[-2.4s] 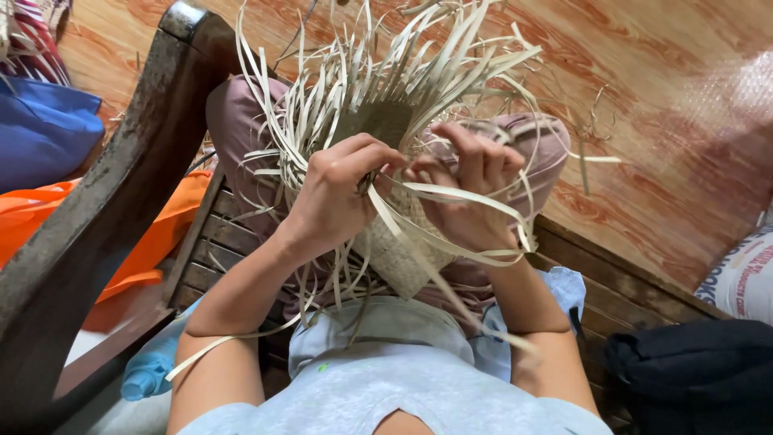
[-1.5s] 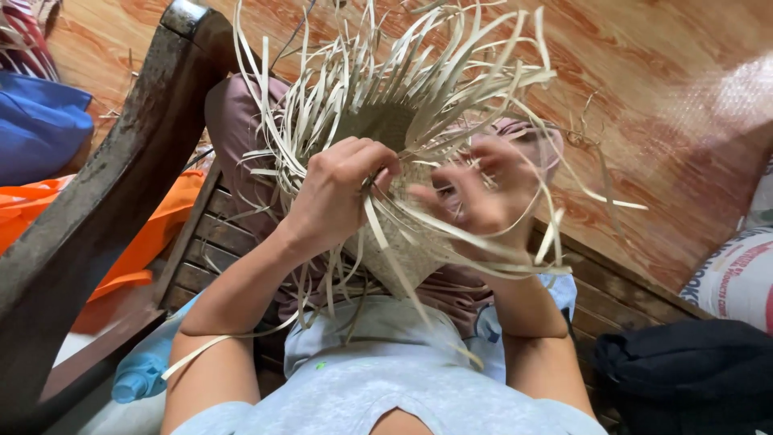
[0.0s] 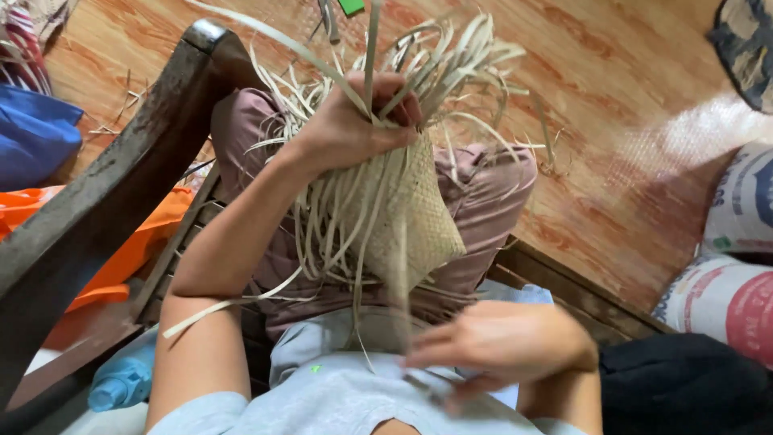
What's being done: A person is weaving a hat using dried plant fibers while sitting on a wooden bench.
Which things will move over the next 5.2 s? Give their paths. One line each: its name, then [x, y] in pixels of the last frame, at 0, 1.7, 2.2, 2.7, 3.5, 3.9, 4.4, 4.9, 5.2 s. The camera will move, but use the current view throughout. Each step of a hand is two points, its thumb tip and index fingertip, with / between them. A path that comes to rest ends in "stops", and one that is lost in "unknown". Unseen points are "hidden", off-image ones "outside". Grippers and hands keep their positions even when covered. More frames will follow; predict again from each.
partly woven straw hat: [393, 187] [387, 190] [522, 98] [404, 191] [373, 189] [369, 190] [367, 192] [358, 187] [359, 184]
left hand: [418, 140]/[417, 133] [443, 142]/[423, 159] [597, 10]/[555, 20] [414, 176]/[385, 179] [367, 166]/[368, 174] [363, 168]/[360, 148] [342, 159]/[339, 156] [340, 152]/[329, 155] [346, 161]/[336, 161]
right hand: [442, 382]/[401, 345] [470, 110]/[469, 102] [359, 223]/[363, 172] [483, 353]/[449, 335] [405, 157]/[405, 145] [374, 161]/[366, 158] [364, 160]/[354, 154] [359, 168]/[360, 168] [354, 199]/[346, 191]

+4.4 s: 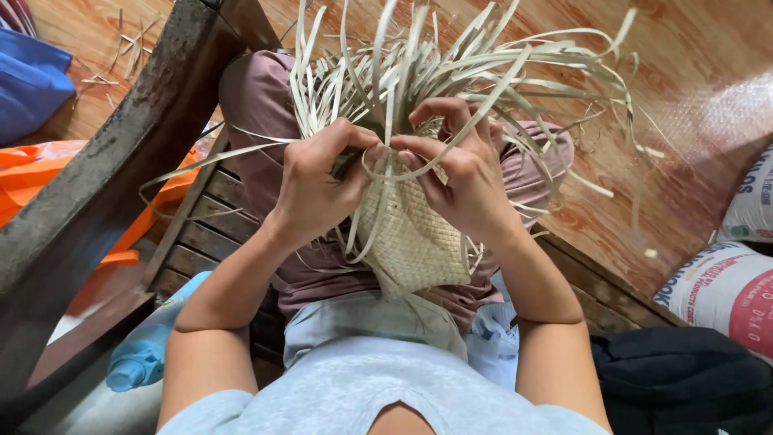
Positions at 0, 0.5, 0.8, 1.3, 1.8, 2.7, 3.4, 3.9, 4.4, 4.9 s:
partly woven straw hat: [405, 191] [396, 185] [397, 182] [399, 184] [395, 185] [424, 190] [428, 189] [418, 190] stops
left hand: [379, 152]/[376, 149] [377, 145]/[365, 147] [383, 155]/[372, 155] [380, 155]/[364, 139] [387, 152]/[369, 136] [410, 156]/[410, 152] [417, 161]/[423, 154] [410, 162]/[422, 158] [413, 158]/[422, 149] [385, 149]/[404, 143]
right hand: [403, 153]/[392, 146] [396, 162]/[399, 163] [389, 198]/[381, 188] [380, 199]/[395, 159] [395, 183]/[393, 165] [444, 139]/[452, 149] [444, 162]/[440, 145] [425, 161]/[425, 150] [431, 156]/[427, 149] [414, 149]/[412, 134]

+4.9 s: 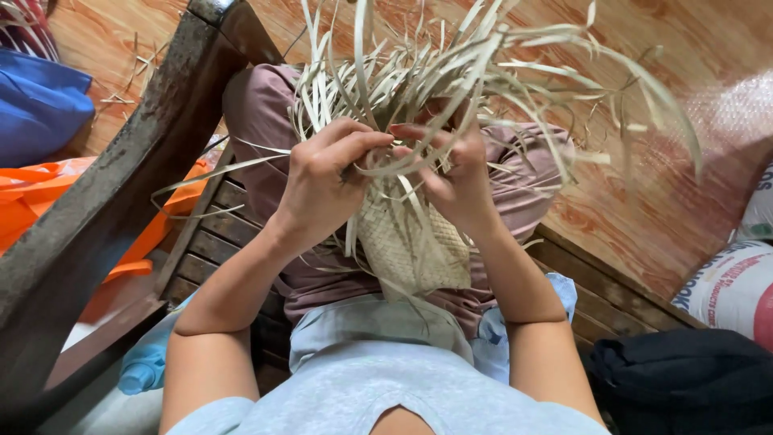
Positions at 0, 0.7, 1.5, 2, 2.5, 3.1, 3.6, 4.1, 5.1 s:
partly woven straw hat: [405, 191] [381, 191] [377, 198] [379, 199] [382, 198] [374, 196] [375, 193] [372, 195] [385, 197]
left hand: [375, 151]/[392, 144] [349, 151]/[357, 151] [361, 178]/[354, 165] [364, 174]/[356, 162] [369, 173]/[361, 148] [373, 164]/[365, 153] [358, 170]/[356, 132] [338, 164]/[333, 143] [343, 209]/[350, 178]
right hand: [403, 150]/[401, 136] [370, 157]/[377, 143] [366, 206]/[361, 193] [373, 195]/[374, 179] [379, 173]/[379, 165] [371, 155]/[380, 157] [365, 172]/[373, 159] [361, 179]/[359, 164] [358, 181]/[360, 164]

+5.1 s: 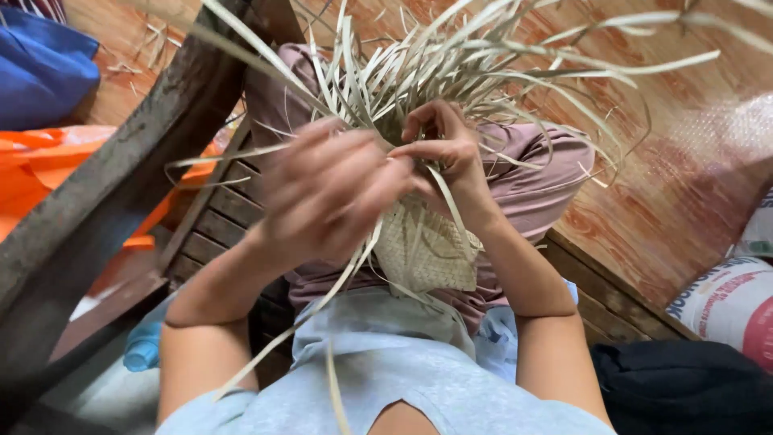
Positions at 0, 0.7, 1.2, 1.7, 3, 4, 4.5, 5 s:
partly woven straw hat: [413, 191] [427, 185] [434, 179] [433, 183] [434, 187] [437, 185] stops
left hand: [375, 201]/[384, 169] [405, 164]/[402, 159] [421, 152]/[414, 152] [414, 157]/[413, 152] [433, 166]/[444, 145] [441, 165]/[441, 162] [445, 167]/[439, 170] [440, 161]/[437, 171]
right hand: [388, 173]/[389, 155] [415, 145]/[419, 146] [434, 154]/[440, 123] [445, 151]/[443, 145] [453, 165]/[443, 150] outside [460, 158]/[456, 172] [443, 163]/[439, 162]

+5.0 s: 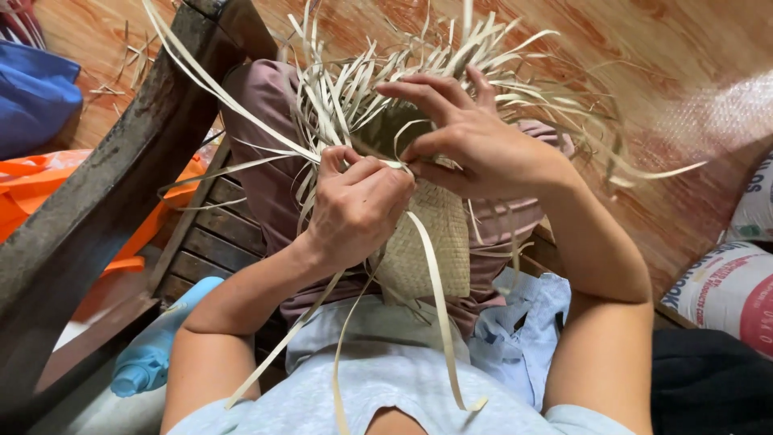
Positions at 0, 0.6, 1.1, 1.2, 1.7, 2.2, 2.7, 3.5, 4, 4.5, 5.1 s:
partly woven straw hat: [413, 193] [423, 195] [433, 194] [433, 194] [429, 192] [423, 194] [410, 194] [403, 194] [395, 198] [396, 199] [414, 199]
left hand: [410, 172]/[407, 183] [412, 166]/[419, 168] [428, 163]/[432, 146] [423, 162]/[433, 146] [389, 159]/[468, 151] [426, 169]/[425, 153] [380, 161]/[384, 149] [370, 151]/[368, 156] [371, 175]/[374, 172] [382, 172]/[389, 169] [414, 179]/[422, 181]
right hand: [414, 173]/[411, 173] [429, 169]/[436, 163] [449, 180]/[440, 143] [444, 164]/[443, 150] [543, 88]/[560, 66] [434, 156]/[438, 127] [404, 161]/[408, 138] [391, 157]/[381, 157] [384, 208]/[381, 193] [400, 191]/[399, 190] [435, 165]/[438, 163]

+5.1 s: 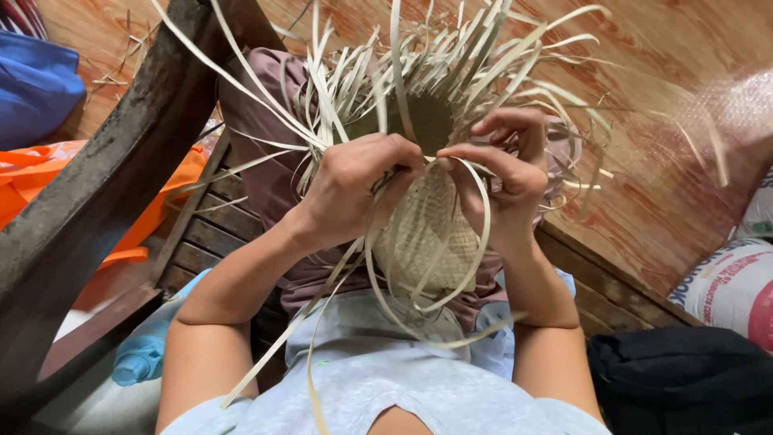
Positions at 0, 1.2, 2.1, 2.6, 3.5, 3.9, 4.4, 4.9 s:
partly woven straw hat: [417, 187] [431, 188] [437, 182] [442, 183] [422, 187] [426, 189] [428, 184] [424, 190]
left hand: [417, 167]/[426, 169] [425, 166]/[440, 161] [450, 166]/[455, 152] [445, 158]/[438, 163] [409, 163]/[404, 159] [422, 162]/[426, 163] [421, 155]/[433, 155] [417, 164]/[431, 162]
right hand: [439, 153]/[442, 151] [459, 161]/[450, 133] [451, 168]/[445, 154] [451, 153]/[451, 135] [418, 200]/[422, 169] [447, 171]/[438, 166] [455, 159]/[458, 165] [415, 221]/[422, 210]

